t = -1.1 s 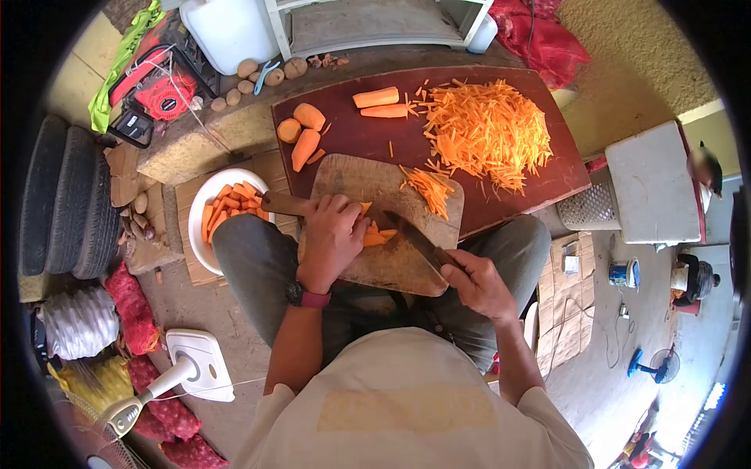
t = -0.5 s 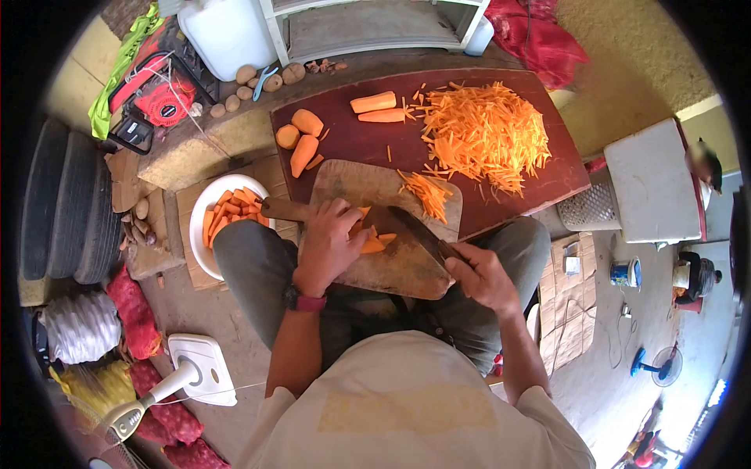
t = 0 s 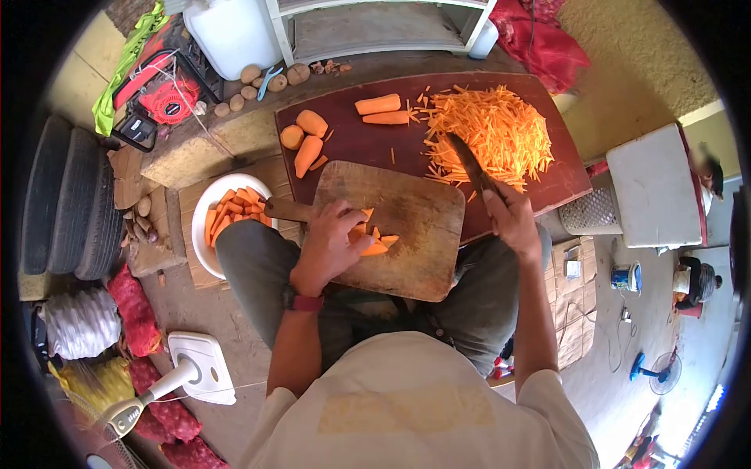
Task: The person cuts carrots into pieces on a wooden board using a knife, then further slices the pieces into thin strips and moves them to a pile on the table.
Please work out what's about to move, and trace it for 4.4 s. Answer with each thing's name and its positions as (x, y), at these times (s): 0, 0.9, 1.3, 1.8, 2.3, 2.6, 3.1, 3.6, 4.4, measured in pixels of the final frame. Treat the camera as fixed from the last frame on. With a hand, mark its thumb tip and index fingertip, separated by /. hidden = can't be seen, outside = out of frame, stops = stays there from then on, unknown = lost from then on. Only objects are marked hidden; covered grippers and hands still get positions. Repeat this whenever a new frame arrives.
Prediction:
kitchen knife: (472, 168) (415, 248) (442, 243) (435, 253) (435, 265) (429, 261) (427, 263) (421, 262) (426, 252)
flat carrot slices: (375, 244) (376, 242) (383, 246) (405, 237) (405, 238) (404, 239) (405, 240) (396, 234) hidden
left hand: (369, 239)/(363, 218) (371, 253)/(367, 235) (385, 254)/(389, 233) (398, 241)/(399, 233) (393, 245)/(400, 234) (390, 249)/(401, 235) (387, 254)/(397, 238) (386, 252)/(392, 240) (382, 251)/(385, 241)
right hand: (485, 194)/(483, 190) (436, 278)/(432, 263) (457, 273)/(454, 261) (451, 285)/(448, 273) (452, 296)/(451, 282) (447, 293)/(445, 276) (441, 289)/(437, 264) stops

